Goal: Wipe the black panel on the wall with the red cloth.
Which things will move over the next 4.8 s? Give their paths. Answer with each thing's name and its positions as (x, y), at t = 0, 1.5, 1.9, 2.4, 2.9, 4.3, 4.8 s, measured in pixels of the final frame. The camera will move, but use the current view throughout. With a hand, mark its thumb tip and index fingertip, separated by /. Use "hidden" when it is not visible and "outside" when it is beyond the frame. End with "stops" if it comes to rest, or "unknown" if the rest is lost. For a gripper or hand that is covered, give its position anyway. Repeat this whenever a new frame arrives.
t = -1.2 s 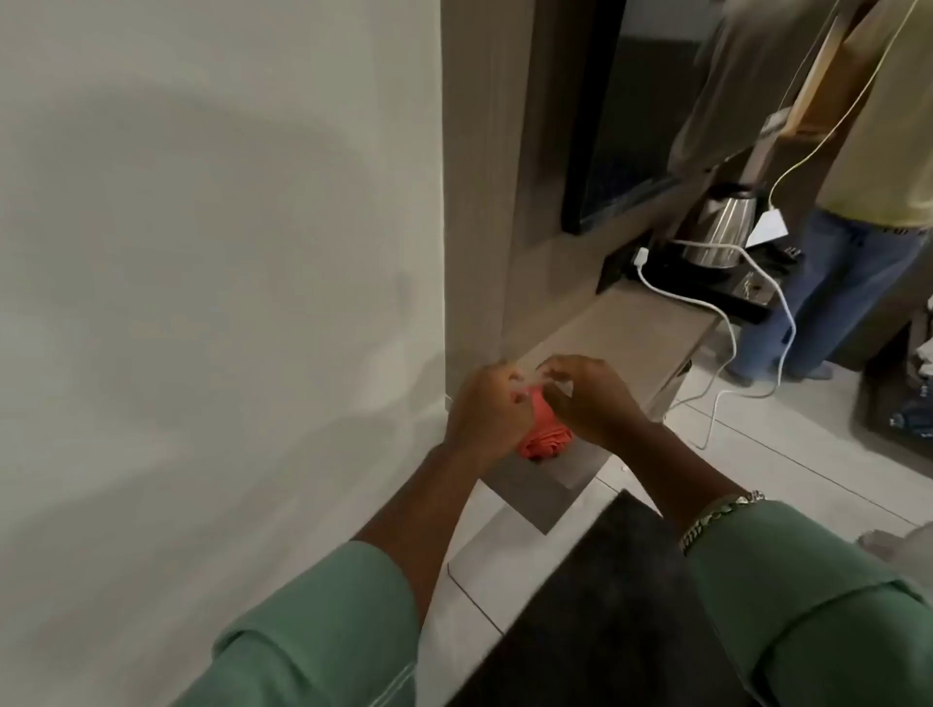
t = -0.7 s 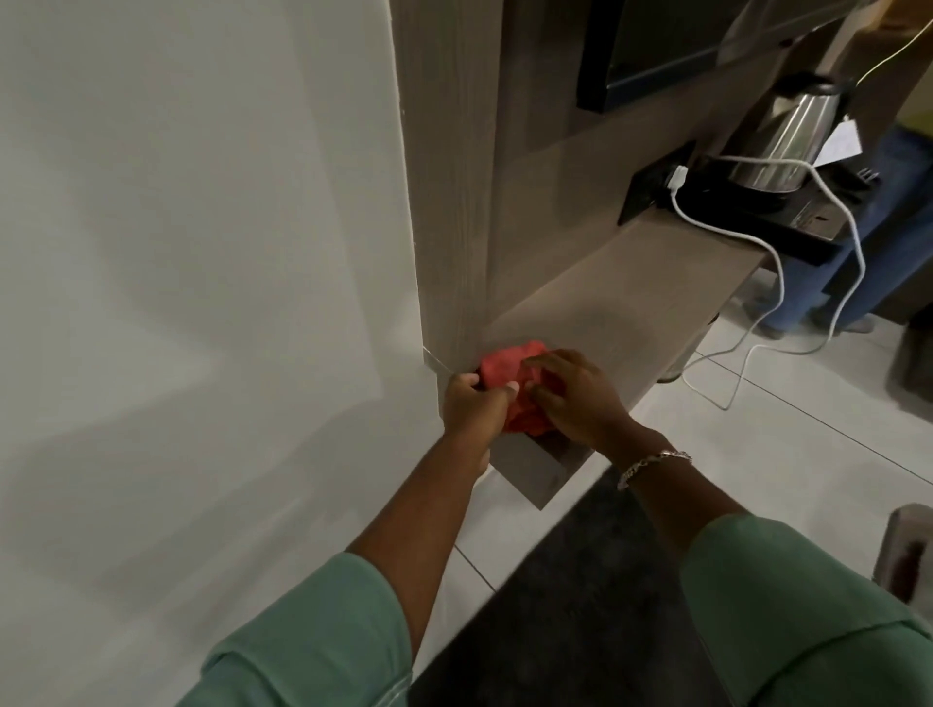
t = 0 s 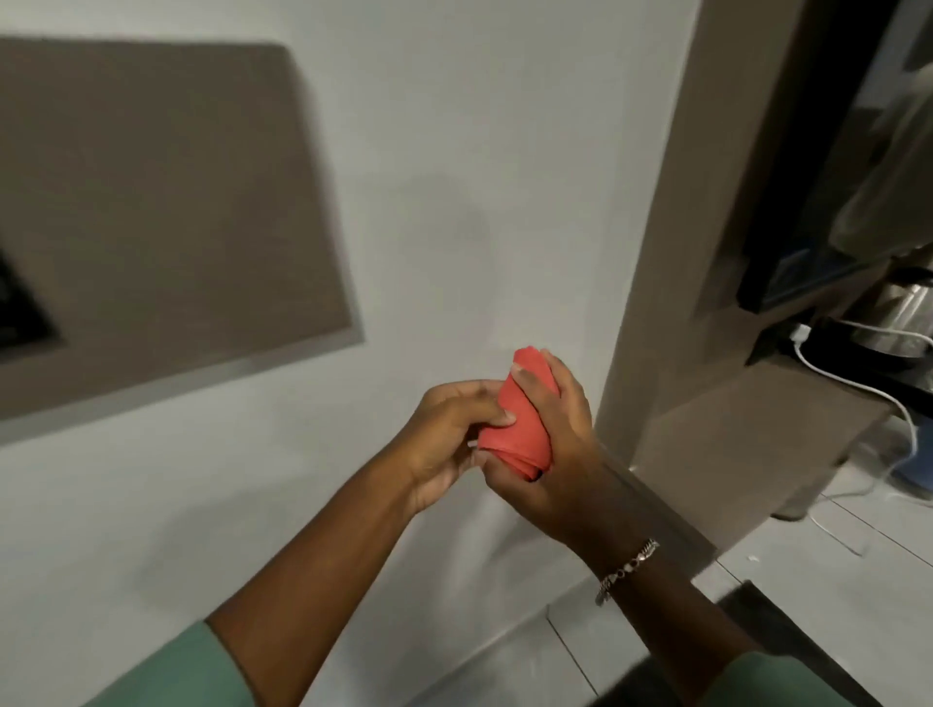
red cloth: (522, 415) outside outside outside outside outside outside
left hand: (509, 422)/(529, 397) outside outside outside outside outside outside
right hand: (480, 454)/(513, 364) outside outside outside outside outside outside

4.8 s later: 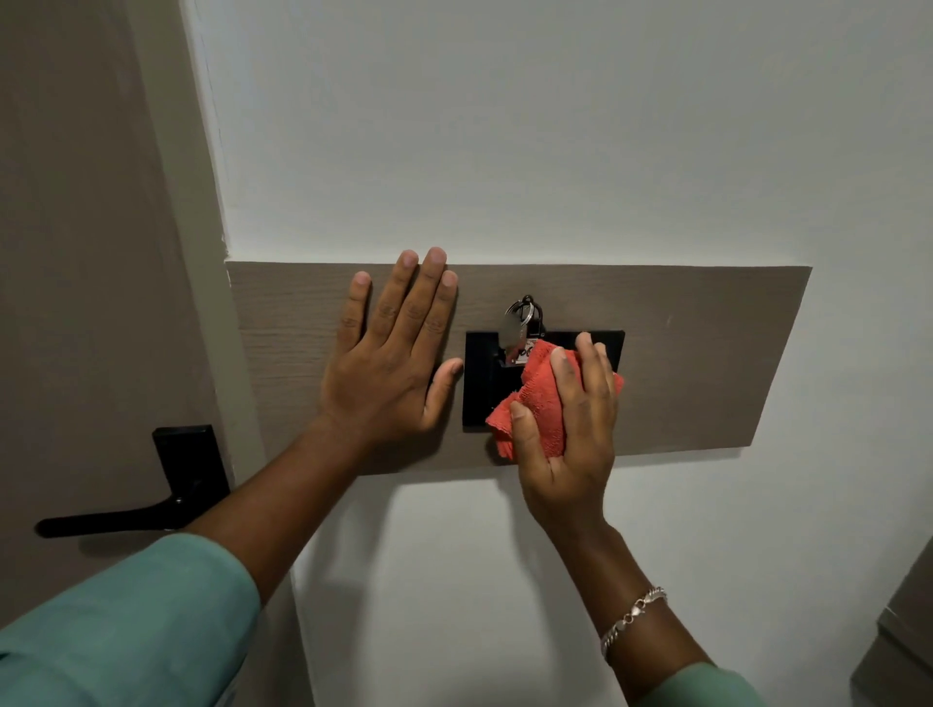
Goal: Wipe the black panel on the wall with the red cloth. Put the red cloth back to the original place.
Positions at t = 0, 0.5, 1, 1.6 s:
red cloth: (548, 401) (547, 417) (547, 462) outside
left hand: (453, 351)/(440, 268) (455, 353)/(440, 269) (510, 475)/(502, 408) (931, 571)/(911, 549)
right hand: (523, 401)/(566, 348) (507, 435)/(524, 372) (523, 484)/(557, 392) outside

